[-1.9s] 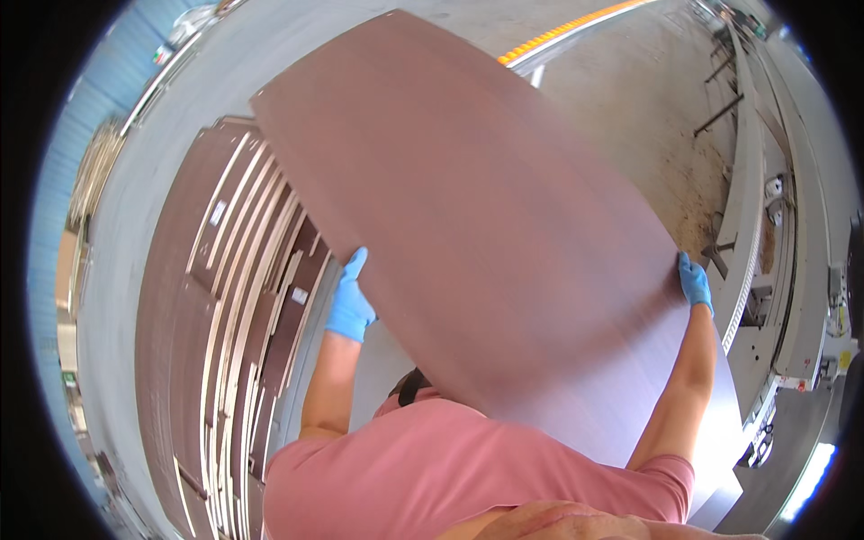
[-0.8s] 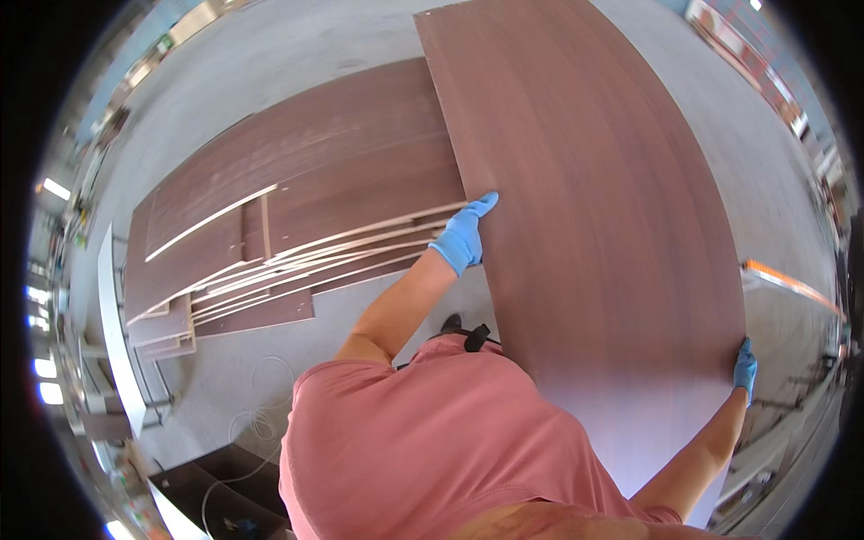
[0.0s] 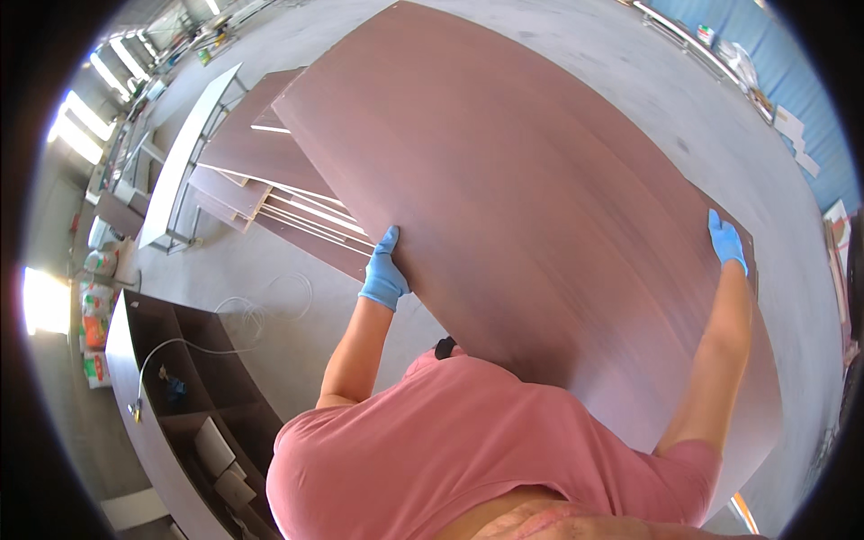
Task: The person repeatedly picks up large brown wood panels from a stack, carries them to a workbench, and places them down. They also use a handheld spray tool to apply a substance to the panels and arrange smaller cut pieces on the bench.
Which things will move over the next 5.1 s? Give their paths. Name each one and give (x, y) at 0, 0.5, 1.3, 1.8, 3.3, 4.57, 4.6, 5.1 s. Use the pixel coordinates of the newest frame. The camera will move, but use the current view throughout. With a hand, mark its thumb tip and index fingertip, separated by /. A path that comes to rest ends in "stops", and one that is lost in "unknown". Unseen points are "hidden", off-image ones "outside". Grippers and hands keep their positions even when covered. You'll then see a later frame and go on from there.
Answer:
large wide brown wood panel: (540, 223) (526, 223) (471, 184) (469, 203) (478, 193) (265, 127) stops
left hand: (396, 225)/(407, 228) (340, 236)/(359, 238) (353, 216)/(370, 219) (360, 205)/(376, 209) (386, 205)/(395, 209) (511, 389)/(517, 383) (520, 400)/(527, 393) outside/(540, 537)
right hand: (711, 211)/(720, 226) (614, 132)/(622, 143) (600, 121)/(613, 127) (479, 259)/(481, 245) (315, 260)/(317, 254) outside outside outside

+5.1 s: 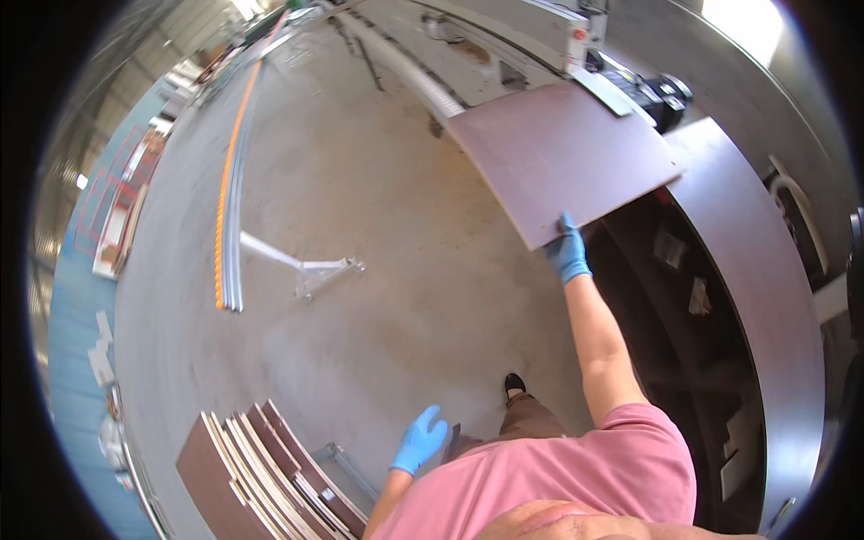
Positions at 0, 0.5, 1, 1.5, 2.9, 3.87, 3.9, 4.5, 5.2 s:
square brown wood panel: (564, 155) (627, 186) (661, 320) outside hidden hidden hidden hidden hidden
left hand: (443, 424)/(434, 407) (501, 166)/(498, 142) (595, 166)/(582, 164) (720, 359)/(708, 353) unknown
right hand: (562, 211)/(556, 207) (610, 279)/(602, 274) (632, 376)/(625, 365) outside/(629, 538) unknown

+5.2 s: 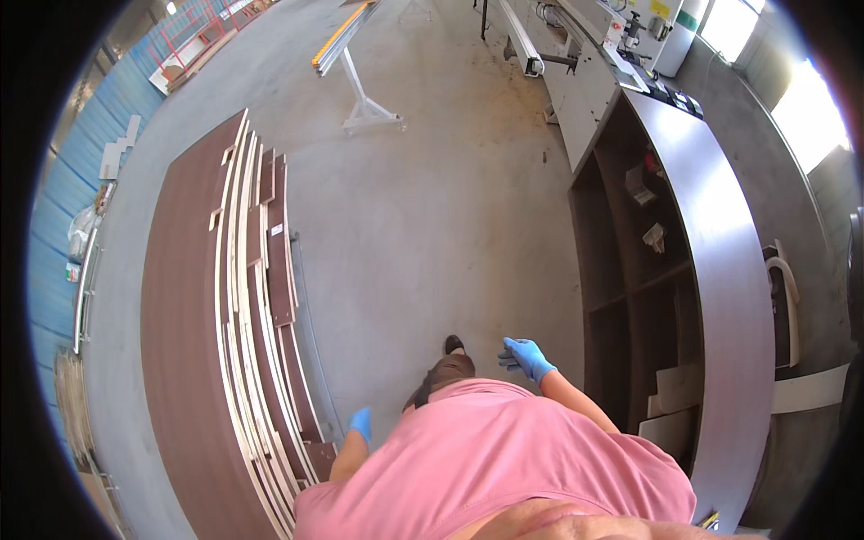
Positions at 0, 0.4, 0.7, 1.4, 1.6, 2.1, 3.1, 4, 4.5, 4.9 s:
long brown wood panel: hidden outside outside outside outside outside (424, 7) (388, 48) (381, 48) (352, 66)
left hand: (372, 401)/(376, 406) (395, 254)/(395, 256) (398, 253)/(398, 260) (394, 184)/(395, 190) (383, 156)/(385, 161) (386, 128)/(387, 135) (405, 45)/(413, 48) (390, 80)/(398, 84) (383, 76)/(387, 80) (355, 99)/(358, 101)
right hand: (504, 337)/(501, 345) (516, 256)/(512, 267) (513, 181)/(511, 192) (461, 91)/(462, 100) (461, 74)/(460, 82) (461, 27)/(460, 31) (482, 24)/(492, 29) (487, 46)/(502, 54) (495, 58)/(512, 69) (468, 48)/(486, 57)

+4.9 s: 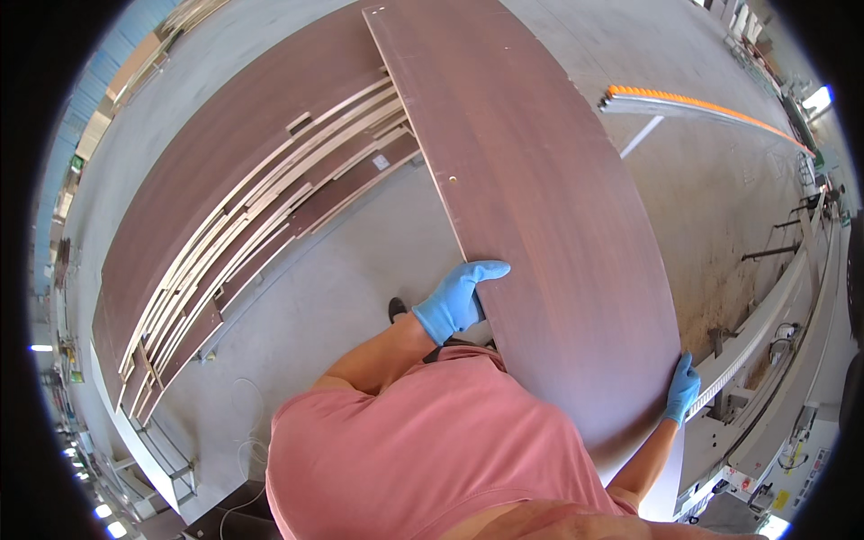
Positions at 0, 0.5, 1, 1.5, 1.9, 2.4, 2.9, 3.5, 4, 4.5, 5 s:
long brown wood panel: (560, 243) (326, 218) (308, 157) (268, 129) (281, 148) (367, 54) (423, 29) (402, 31) (413, 27) stops
left hand: (503, 267)/(518, 259) (267, 251)/(288, 241) (204, 263)/(215, 258) (183, 256)/(192, 255) (190, 253)/(203, 272) (342, 129)/(331, 94) (347, 118)/(336, 83) (331, 103)/(324, 71) (328, 88)/(319, 68) (535, 208)/(539, 186) (600, 248)/(597, 232)
right hand: (688, 352)/(679, 373) (539, 186)/(555, 207) (315, 77)/(337, 87) (251, 93)/(264, 96) (189, 73)/(199, 71) (483, 62)/(497, 68) (463, 52)/(470, 50) (434, 41)/(436, 37) (565, 202)/(573, 205) (655, 346)/(658, 346) (680, 417)/(682, 415)

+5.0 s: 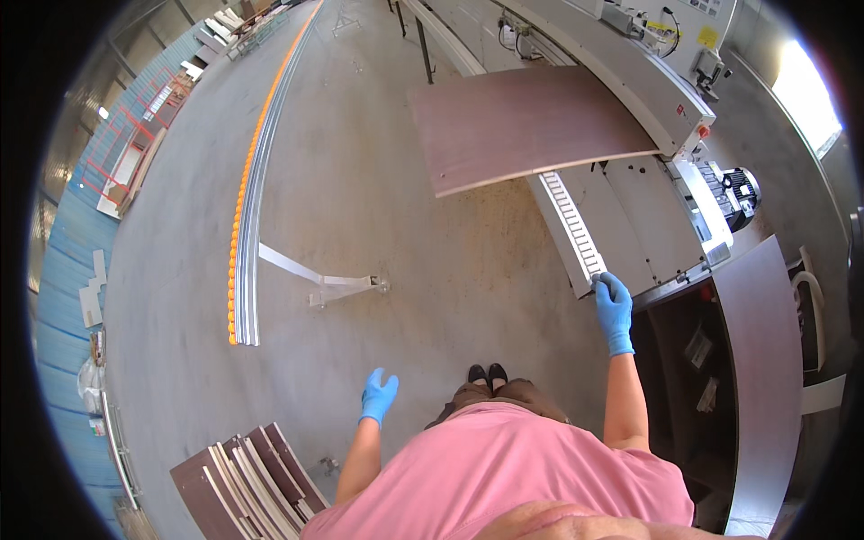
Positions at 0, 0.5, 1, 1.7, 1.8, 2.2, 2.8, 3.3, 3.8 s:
medium rectangular brown wood panel: (533, 124) (533, 124) (592, 213) (632, 313) (638, 328) (659, 397) outside outside hidden
left hand: (395, 376)/(380, 367) (405, 260)/(400, 261) (440, 255)/(441, 258) (480, 340)/(475, 338) (479, 357)/(474, 356) (487, 438)/(492, 446) outside outside unknown
right hand: (599, 282)/(598, 273) (627, 238)/(624, 236) (662, 247)/(649, 239) (689, 332)/(686, 319) (692, 347)/(688, 331) (703, 400)/(702, 388) (698, 463)/(686, 439) outside outside

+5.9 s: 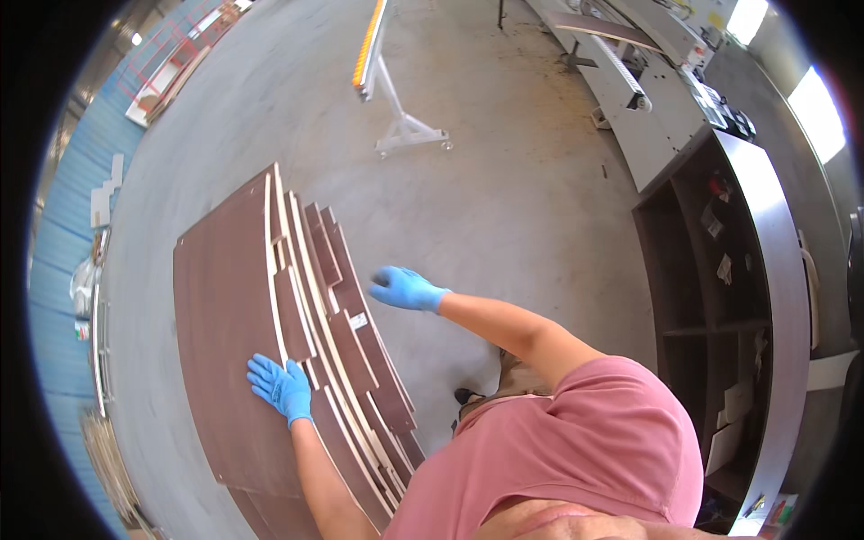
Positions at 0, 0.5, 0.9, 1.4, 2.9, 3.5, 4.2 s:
medium rectangular brown wood panel: (227, 331) (213, 299) stops
small narrow brown wood panel: (605, 28) (605, 28) (605, 28) (649, 66) (764, 324) outside outside
left hand: (287, 362)/(255, 356) (319, 322)/(287, 318) (522, 128)/(508, 107) (598, 69)/(588, 54) (753, 286)/(747, 297) (685, 526)/(672, 531) outside
right hand: (372, 288)/(377, 286) (569, 234)/(565, 242) (609, 201)/(604, 207) (625, 135)/(620, 140) (708, 343)/(689, 344) (631, 511)/(617, 497) outside

